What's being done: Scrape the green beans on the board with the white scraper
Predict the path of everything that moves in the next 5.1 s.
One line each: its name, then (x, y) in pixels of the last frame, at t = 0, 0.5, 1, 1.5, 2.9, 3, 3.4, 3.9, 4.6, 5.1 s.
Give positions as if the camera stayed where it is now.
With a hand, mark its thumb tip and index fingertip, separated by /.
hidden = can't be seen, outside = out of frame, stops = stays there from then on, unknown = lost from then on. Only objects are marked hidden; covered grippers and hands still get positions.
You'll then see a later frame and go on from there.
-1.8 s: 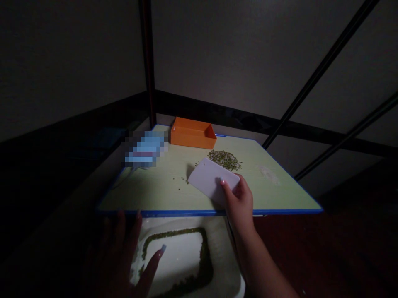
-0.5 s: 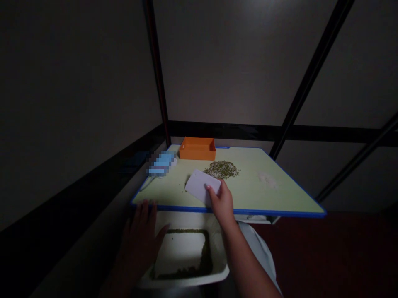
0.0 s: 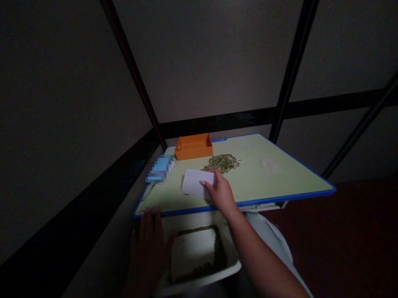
white plastic scraper: (199, 184) (195, 186) (195, 191) (195, 193) (212, 178) (212, 178) (208, 180) stops
right hand: (204, 181)/(205, 175) (201, 182)/(201, 174) (200, 187)/(200, 178) (200, 187)/(200, 179) (217, 175)/(220, 167) (218, 175)/(221, 169) (213, 178)/(215, 171) stops

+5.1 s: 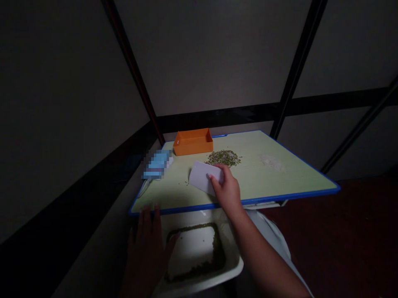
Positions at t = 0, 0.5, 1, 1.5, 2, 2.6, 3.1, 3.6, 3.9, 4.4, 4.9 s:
white plastic scraper: (206, 178) (204, 178) (202, 181) (205, 180) (205, 178) (197, 174) (190, 172) (188, 181) (187, 190) (186, 191) (183, 196)
right hand: (212, 176)/(213, 168) (210, 177)/(211, 169) (209, 177)/(210, 170) (211, 176)/(214, 172) (211, 176)/(217, 177) (204, 173)/(206, 166) (197, 170)/(194, 162) (195, 176)/(191, 169) (195, 184)/(191, 177) (194, 186)/(192, 178) (196, 193)/(188, 187)

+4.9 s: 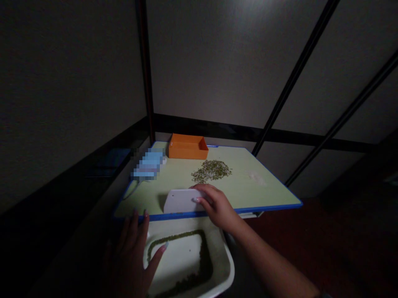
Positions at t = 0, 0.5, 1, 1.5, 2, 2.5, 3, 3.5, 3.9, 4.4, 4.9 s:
white plastic scraper: (183, 201) (206, 212) (228, 190) (221, 182) (223, 184) (220, 184) (218, 185) (217, 183) (213, 185) (209, 184) (209, 184)
right hand: (197, 198)/(190, 192) (202, 213)/(190, 211) (239, 197)/(239, 192) (230, 185)/(227, 178) (234, 187)/(230, 181) (231, 187)/(227, 181) (228, 190)/(224, 183) (227, 188)/(224, 182) (223, 190)/(220, 183) (220, 189)/(216, 181) (220, 189)/(215, 181)

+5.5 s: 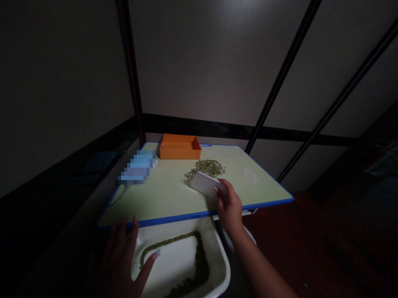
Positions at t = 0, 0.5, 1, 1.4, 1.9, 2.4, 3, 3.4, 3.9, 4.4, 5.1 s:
white plastic scraper: (207, 185) (204, 184) (203, 181) (199, 179) (193, 179) (192, 182) (189, 185) (187, 188) (205, 176) (190, 183) (180, 198)
right hand: (219, 191)/(217, 182) (216, 189)/(212, 180) (213, 186)/(211, 177) (208, 183)/(206, 174) (204, 181)/(201, 172) (203, 183)/(198, 174) (201, 185)/(197, 177) (200, 188)/(195, 179) (215, 180)/(215, 171) (199, 181)/(197, 171) (190, 190)/(186, 181)

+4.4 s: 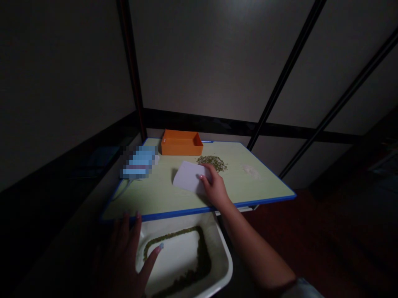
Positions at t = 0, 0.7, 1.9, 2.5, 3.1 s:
white plastic scraper: (192, 178) (182, 193) (194, 182) (183, 202) (188, 194)
right hand: (201, 176)/(199, 166) (192, 186)/(188, 176) (204, 179)/(202, 170) (198, 205)/(192, 193) (200, 192)/(198, 181)

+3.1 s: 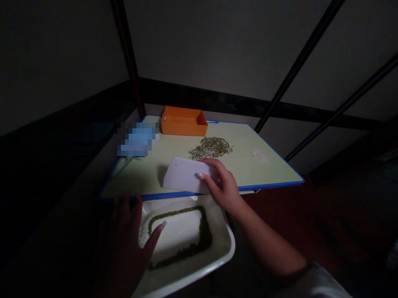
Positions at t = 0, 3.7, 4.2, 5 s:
white plastic scraper: (189, 175) (266, 150) (233, 169) (231, 170)
right hand: (203, 174)/(201, 162) (272, 156)/(269, 155) (245, 183)/(234, 170) (243, 182)/(233, 171)

